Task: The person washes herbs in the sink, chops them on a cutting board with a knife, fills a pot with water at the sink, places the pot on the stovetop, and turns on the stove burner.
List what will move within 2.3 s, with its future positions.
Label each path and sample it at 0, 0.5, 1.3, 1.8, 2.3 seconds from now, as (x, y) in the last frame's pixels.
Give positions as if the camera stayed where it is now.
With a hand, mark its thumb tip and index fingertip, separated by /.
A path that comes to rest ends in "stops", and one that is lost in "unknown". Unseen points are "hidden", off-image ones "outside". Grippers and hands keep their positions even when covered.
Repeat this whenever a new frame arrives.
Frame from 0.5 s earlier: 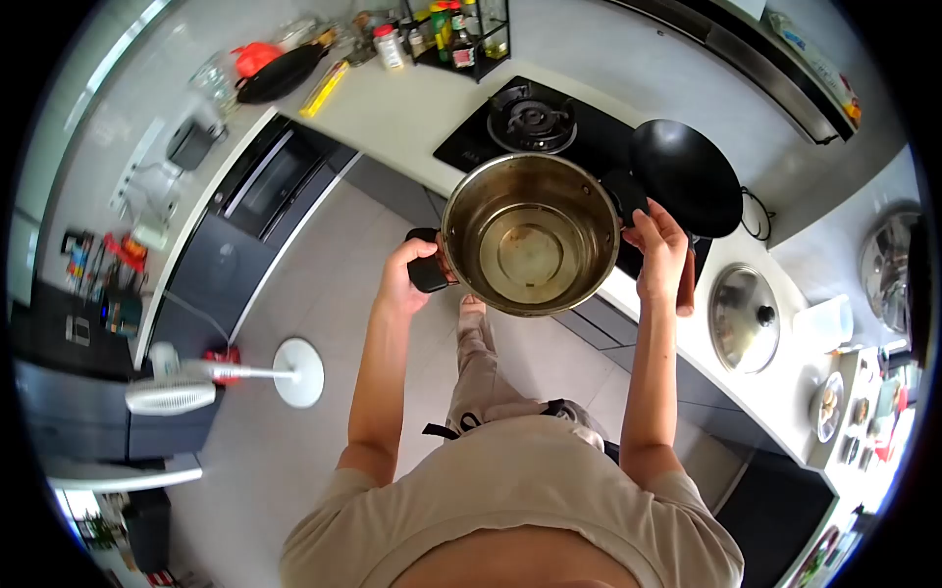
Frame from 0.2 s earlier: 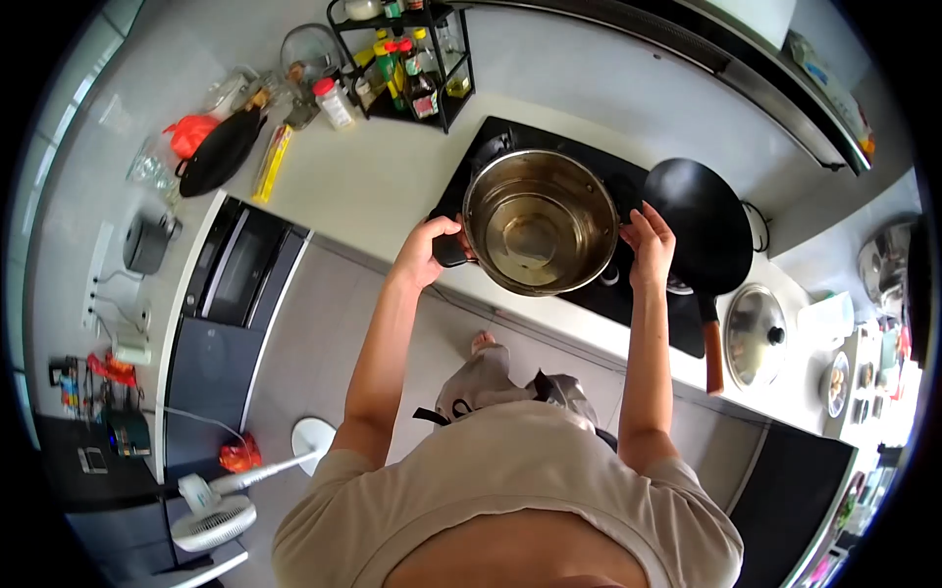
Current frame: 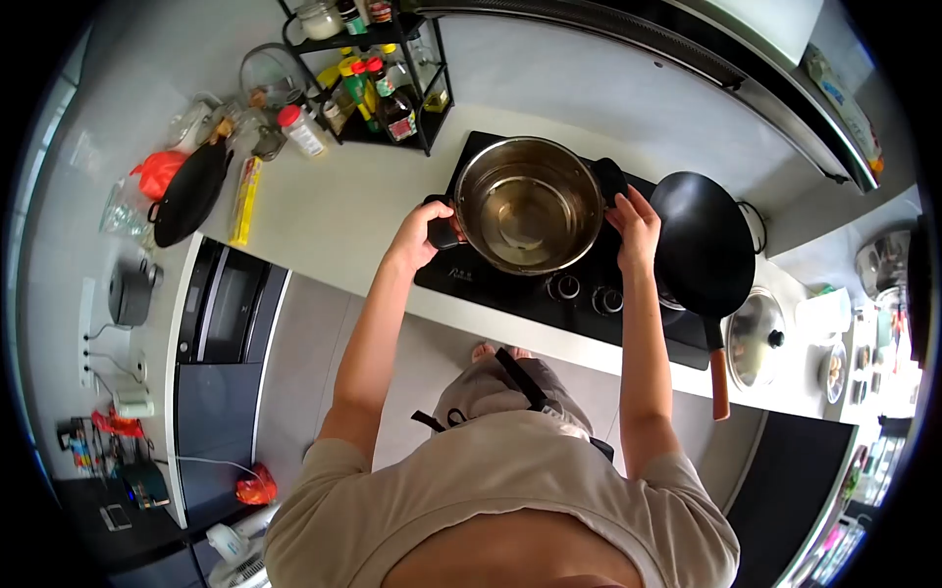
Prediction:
stainless steel pot with black handles: (527, 206) (520, 164) stops
left hand: (447, 208)/(455, 213) (453, 165)/(459, 168) (408, 209)/(434, 219) (386, 239)/(413, 243) (373, 262)/(401, 262)
right hand: (620, 196)/(625, 187) (594, 151)/(600, 148) (550, 287)/(575, 281) (558, 301)/(568, 279) (558, 301)/(567, 279)

